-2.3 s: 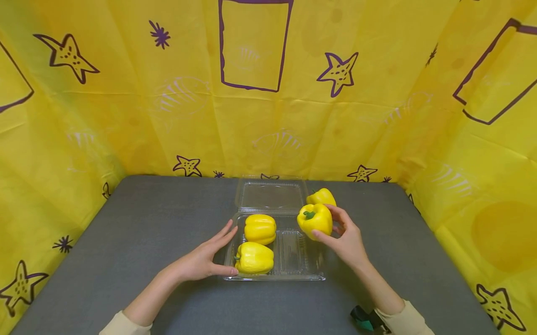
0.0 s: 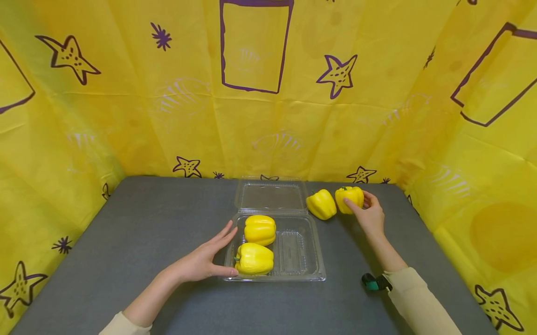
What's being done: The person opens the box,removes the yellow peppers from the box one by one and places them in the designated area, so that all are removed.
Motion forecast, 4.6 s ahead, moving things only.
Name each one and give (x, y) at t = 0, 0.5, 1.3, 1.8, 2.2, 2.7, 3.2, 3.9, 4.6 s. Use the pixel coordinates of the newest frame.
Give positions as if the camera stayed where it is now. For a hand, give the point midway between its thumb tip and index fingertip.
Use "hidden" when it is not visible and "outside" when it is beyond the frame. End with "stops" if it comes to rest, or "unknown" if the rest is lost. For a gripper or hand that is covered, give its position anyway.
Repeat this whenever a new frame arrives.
right hand: (353, 195) (352, 195) (348, 198) (347, 198) (346, 198) (347, 198) (353, 197) (347, 193) (314, 201)

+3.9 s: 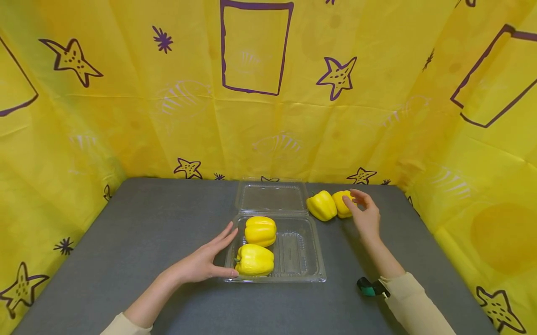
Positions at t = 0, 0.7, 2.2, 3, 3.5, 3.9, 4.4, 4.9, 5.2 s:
right hand: (347, 194) (314, 202) (265, 228) (260, 231) (260, 232) (261, 232) (262, 232) (264, 231) (267, 230)

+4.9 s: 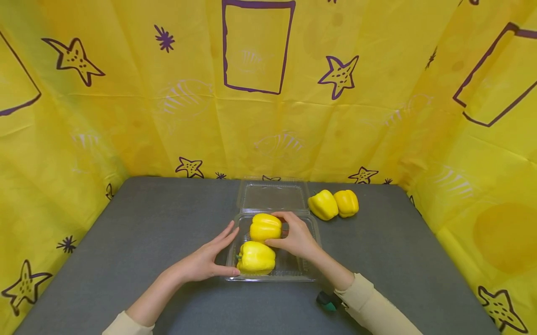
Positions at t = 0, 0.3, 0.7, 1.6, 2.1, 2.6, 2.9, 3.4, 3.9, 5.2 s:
yellow bell pepper: (265, 228) (269, 228) (277, 227) (301, 222) (320, 218) (335, 212) (344, 211) (354, 209) (366, 206) (375, 202)
right hand: (265, 230) (268, 229) (277, 228) (304, 223) (323, 219) (340, 214) (348, 213) (359, 211) (370, 208) (380, 204)

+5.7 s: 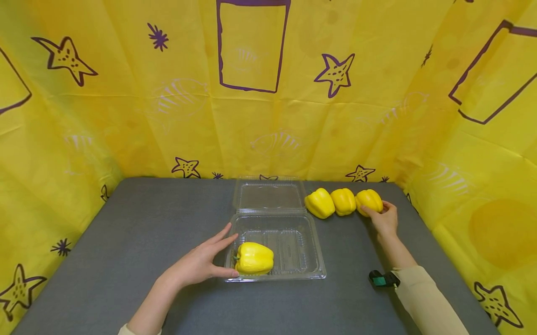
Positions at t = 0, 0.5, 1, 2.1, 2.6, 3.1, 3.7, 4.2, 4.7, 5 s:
right hand: (373, 204) (371, 205) (371, 207) (372, 198) (336, 201) (302, 218) (278, 231) (264, 243) (258, 253) (256, 257)

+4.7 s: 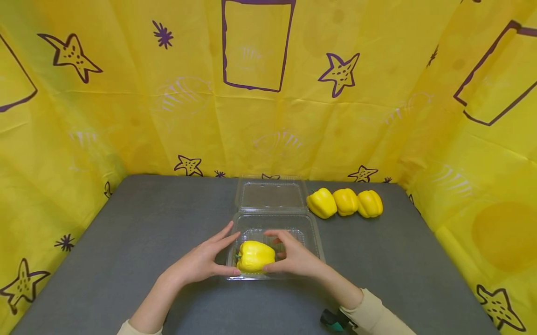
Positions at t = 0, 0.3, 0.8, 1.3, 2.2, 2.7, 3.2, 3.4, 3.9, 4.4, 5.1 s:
yellow bell pepper: (256, 257) (256, 257) (256, 256) (256, 256) (267, 245) (279, 238) (293, 230) (299, 227) (314, 223) (325, 219) (342, 216)
right hand: (260, 252) (257, 256) (256, 259) (256, 258) (269, 247) (282, 240) (297, 233) (304, 230) (319, 226) (332, 222) (350, 217)

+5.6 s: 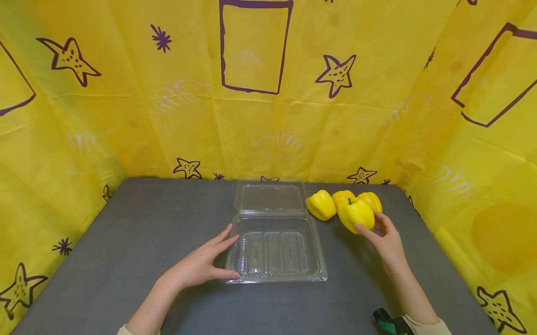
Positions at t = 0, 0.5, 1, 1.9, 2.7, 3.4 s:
yellow bell pepper: (356, 215) (374, 213) (390, 210) (400, 210) (396, 212) (394, 212)
right hand: (365, 218) (381, 216) (396, 213) (406, 213) (401, 213) (400, 213)

